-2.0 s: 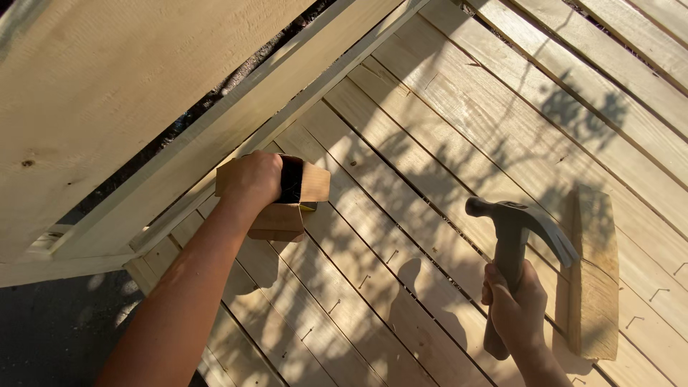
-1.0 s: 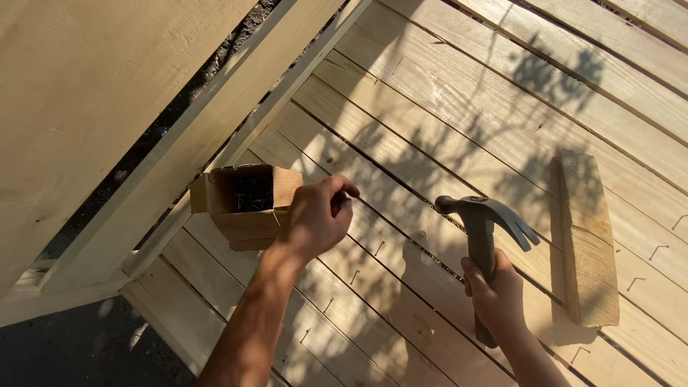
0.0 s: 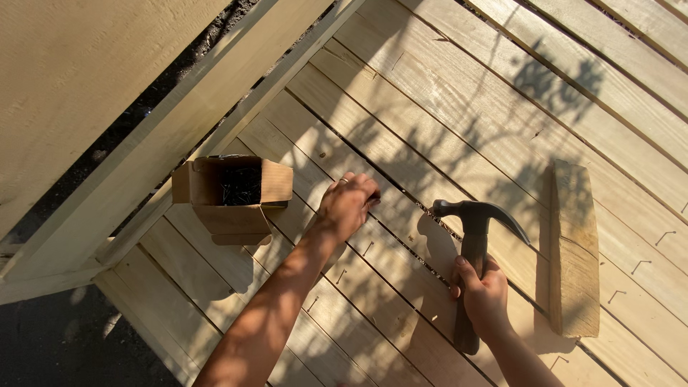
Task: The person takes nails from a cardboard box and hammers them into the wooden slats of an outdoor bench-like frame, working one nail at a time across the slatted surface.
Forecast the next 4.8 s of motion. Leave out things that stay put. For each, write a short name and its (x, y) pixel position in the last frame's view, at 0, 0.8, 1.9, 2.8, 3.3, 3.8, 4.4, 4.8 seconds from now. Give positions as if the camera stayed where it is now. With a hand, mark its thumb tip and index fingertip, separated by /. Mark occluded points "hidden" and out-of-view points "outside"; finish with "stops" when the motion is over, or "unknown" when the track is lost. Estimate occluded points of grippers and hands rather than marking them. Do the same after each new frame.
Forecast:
claw hammer: (473, 258) (474, 263) (476, 231) (437, 225) (455, 201) (426, 215) (497, 226) (449, 226)
thin metal nail: (377, 200) (392, 212) (394, 215) (390, 212) stops
left hand: (369, 199)/(373, 195) (391, 212)/(393, 209) (392, 217)/(397, 194) (362, 220)/(385, 198) (358, 211)/(377, 191) (237, 168)/(235, 161) (227, 173)/(234, 167) (363, 218)/(357, 215)
right hand: (459, 258)/(460, 268) (459, 263)/(460, 274) (460, 251)/(475, 246) (434, 249)/(451, 237) (440, 223)/(456, 213) (409, 223)/(418, 227) (480, 227)/(484, 230) (410, 243)/(426, 227)

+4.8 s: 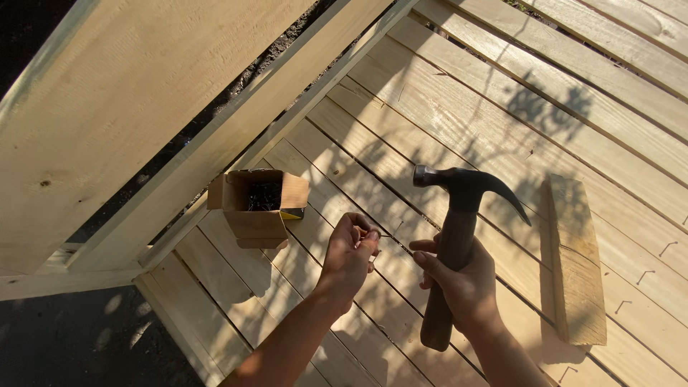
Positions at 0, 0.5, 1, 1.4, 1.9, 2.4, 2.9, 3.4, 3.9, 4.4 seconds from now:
claw hammer: (456, 239) (457, 249) (495, 250) (494, 258) (496, 259) (497, 254) (488, 225) (497, 217) (458, 217) (466, 178)
thin metal nail: (388, 236) (417, 255) (421, 195) (428, 196) stops
left hand: (376, 232)/(370, 230) (417, 270)/(418, 256) (415, 204)/(415, 200) (424, 213)/(422, 208) (424, 213)/(423, 208) (428, 211)/(427, 206) (429, 209)/(428, 204) (411, 215)/(423, 200) (396, 211)/(421, 198) (389, 192)/(407, 171)
right hand: (420, 255)/(434, 241) (423, 268)/(439, 253) (469, 255)/(477, 254) (468, 263)/(475, 266) (468, 264)/(475, 267) (474, 257)/(479, 260) (474, 241)/(489, 228) (476, 233)/(493, 218) (457, 234)/(475, 218) (456, 200)/(473, 198)

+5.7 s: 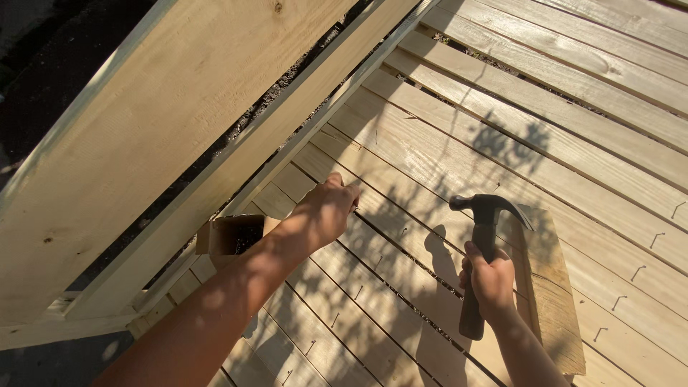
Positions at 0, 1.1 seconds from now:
thin metal nail: (356, 206) (418, 220)
left hand: (334, 211)/(344, 210) (419, 221)/(425, 205)

